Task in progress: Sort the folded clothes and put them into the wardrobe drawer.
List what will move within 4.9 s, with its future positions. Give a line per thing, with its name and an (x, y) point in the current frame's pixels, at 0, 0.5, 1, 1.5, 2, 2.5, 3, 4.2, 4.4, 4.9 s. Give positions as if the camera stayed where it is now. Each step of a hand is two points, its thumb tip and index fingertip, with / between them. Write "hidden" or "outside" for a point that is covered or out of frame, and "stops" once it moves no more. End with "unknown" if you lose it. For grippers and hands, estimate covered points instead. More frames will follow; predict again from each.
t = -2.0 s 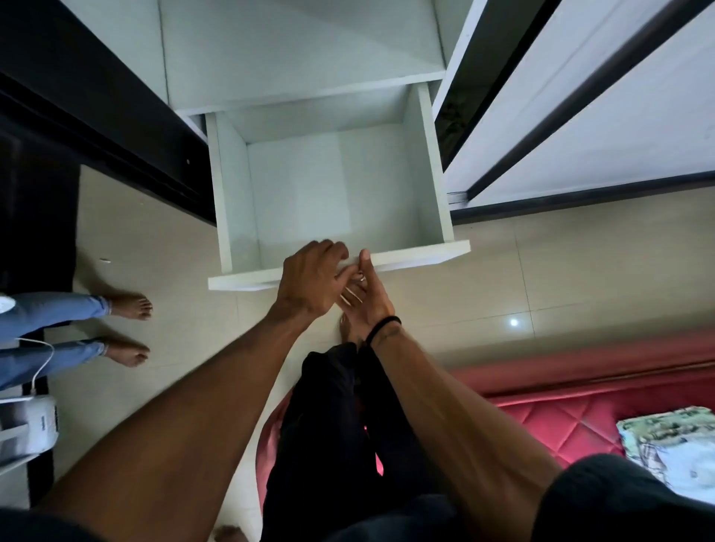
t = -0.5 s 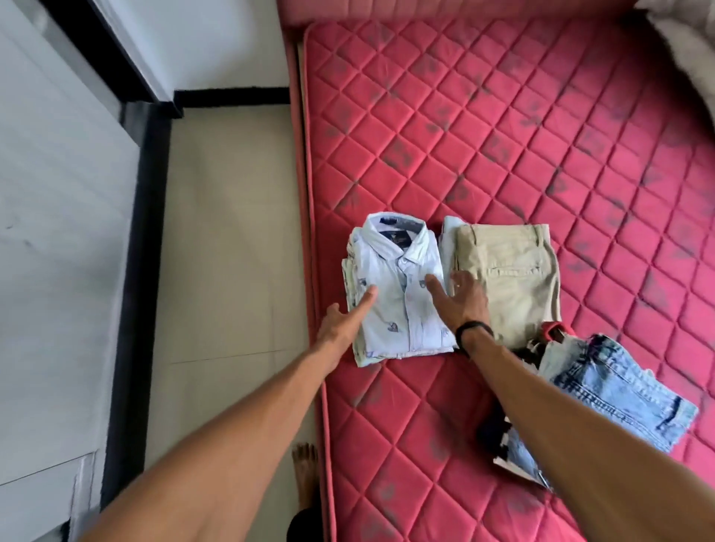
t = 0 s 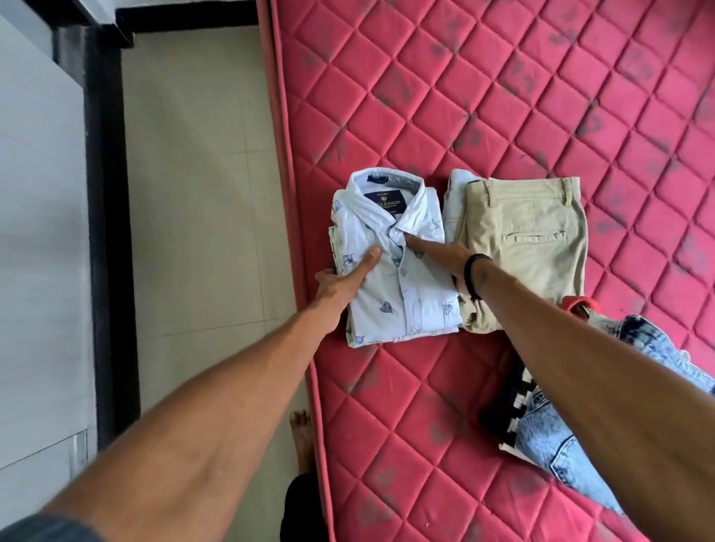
stack of folded collared shirts: (393, 259) (350, 284) (85, 515) hidden hidden outside hidden hidden hidden hidden
left hand: (379, 250)/(337, 275) (336, 265)/(347, 281) (64, 485)/(127, 436) unknown
right hand: (402, 237)/(419, 260) (364, 265)/(359, 285) (80, 492)/(162, 442) unknown

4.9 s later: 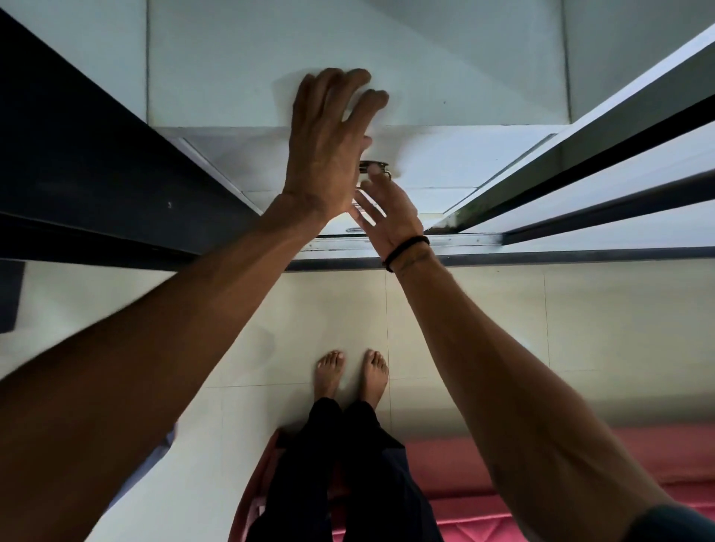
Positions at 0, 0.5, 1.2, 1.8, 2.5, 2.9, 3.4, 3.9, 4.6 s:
white wardrobe drawer: (385, 156) (370, 134) stops
white wardrobe drawer: (402, 201) (402, 201) (364, 220) (370, 274) (375, 270) stops
left hand: (361, 139)/(371, 98) (346, 252)/(350, 229) (359, 272)/(349, 247) (360, 391)/(361, 359) (561, 502)/(560, 484) outside outside outside outside
right hand: (370, 178)/(369, 186) (365, 217)/(363, 212) (384, 210)/(370, 238) (375, 334)/(367, 349) (606, 512)/(557, 484) outside outside outside outside

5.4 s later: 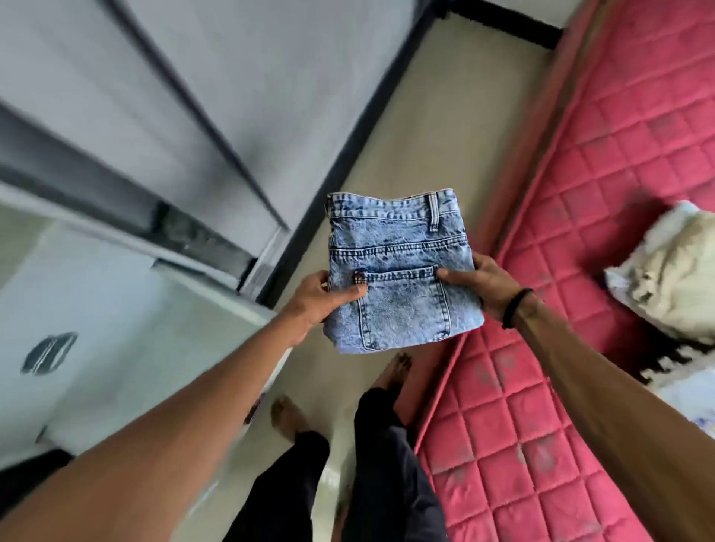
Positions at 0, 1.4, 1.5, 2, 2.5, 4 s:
folded blue jeans: (400, 272) (197, 352) (205, 345) stops
stack of folded T-shirts: (687, 391) (687, 391) (687, 391) (687, 391) (687, 391) (511, 360)
left hand: (369, 289)/(345, 279) (190, 368)/(177, 368) (196, 350)/(191, 349) (450, 284)/(441, 279) (708, 425)/(649, 391) (507, 355)/(487, 326)
right hand: (440, 284)/(434, 268) (202, 344)/(215, 314) (200, 342)/(213, 315) (448, 296)/(461, 297) outside (524, 362)/(507, 362)

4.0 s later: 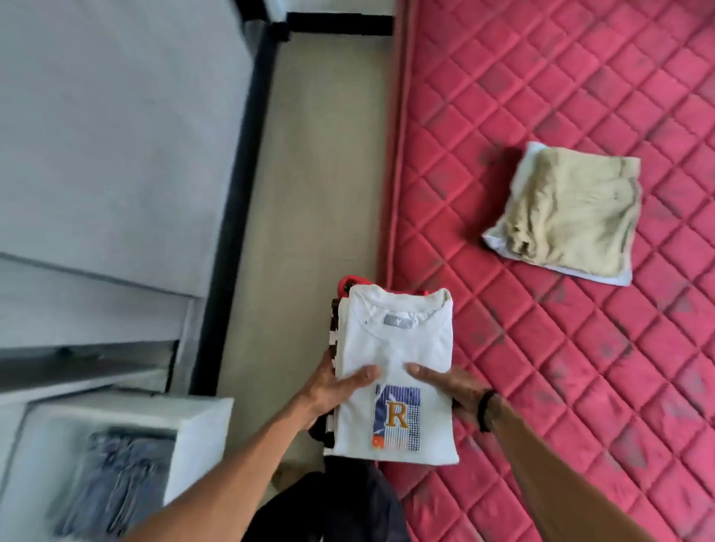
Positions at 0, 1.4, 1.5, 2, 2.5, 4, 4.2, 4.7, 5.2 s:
white wardrobe drawer: (117, 464) (117, 464) (117, 464) (117, 464) (111, 504) (90, 451) (88, 445) stops
stack of folded T-shirts: (393, 374) (91, 515) (94, 508) (100, 501) (69, 530) hidden hidden hidden hidden
left hand: (383, 374)/(369, 345) (92, 529)/(114, 533) (103, 525)/(117, 532) (108, 522)/(104, 541) outside outside outside (136, 504)/(91, 492) (129, 494)/(88, 492)
right hand: (405, 372)/(404, 370) (95, 509)/(118, 475) (102, 504)/(117, 470) (106, 481)/(132, 445) (216, 481)/(217, 483) (64, 486)/(68, 484) (122, 471)/(113, 467) (143, 459)/(141, 453) (98, 464)/(116, 459)

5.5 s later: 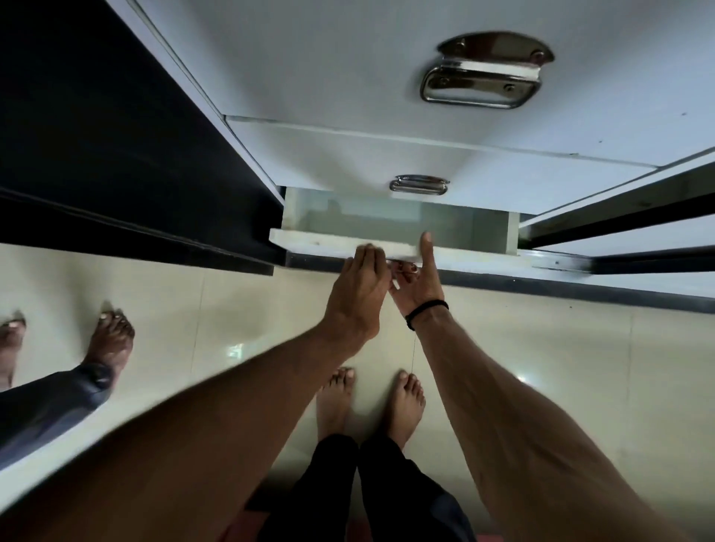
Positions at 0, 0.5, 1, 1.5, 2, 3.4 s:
white wardrobe drawer: (400, 232) (399, 259) (406, 244) stops
left hand: (375, 304)/(371, 245) (373, 377)/(370, 324) (508, 402)/(503, 355) outside outside outside
right hand: (418, 232)/(404, 257) (401, 319)/(399, 336) (561, 394)/(536, 400) outside outside outside

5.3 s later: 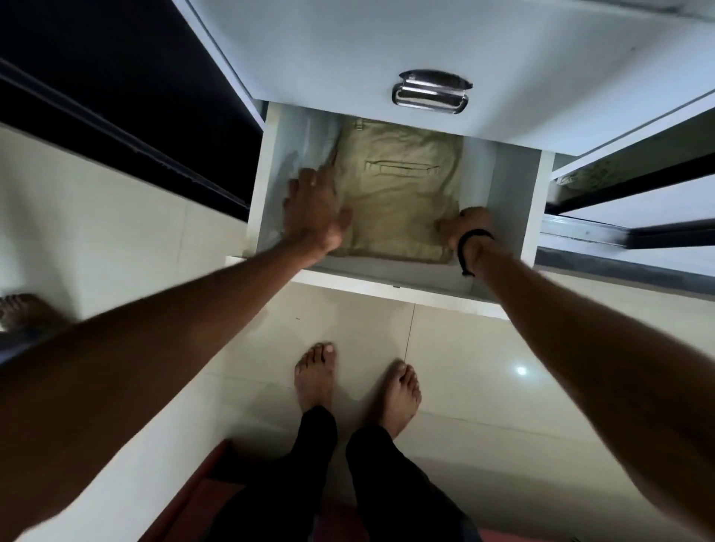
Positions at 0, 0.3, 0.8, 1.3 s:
white wardrobe drawer: (397, 207) (392, 211) (398, 198) (407, 156)
folded khaki and pale trousers stack: (397, 192) (380, 182) (380, 182) hidden
left hand: (347, 236)/(330, 208) (362, 310)/(361, 300) (360, 252)/(347, 257) (391, 140)/(380, 146)
right hand: (435, 222)/(446, 223) (432, 314)/(447, 337) (374, 273)/(382, 268) (391, 149)/(394, 163)

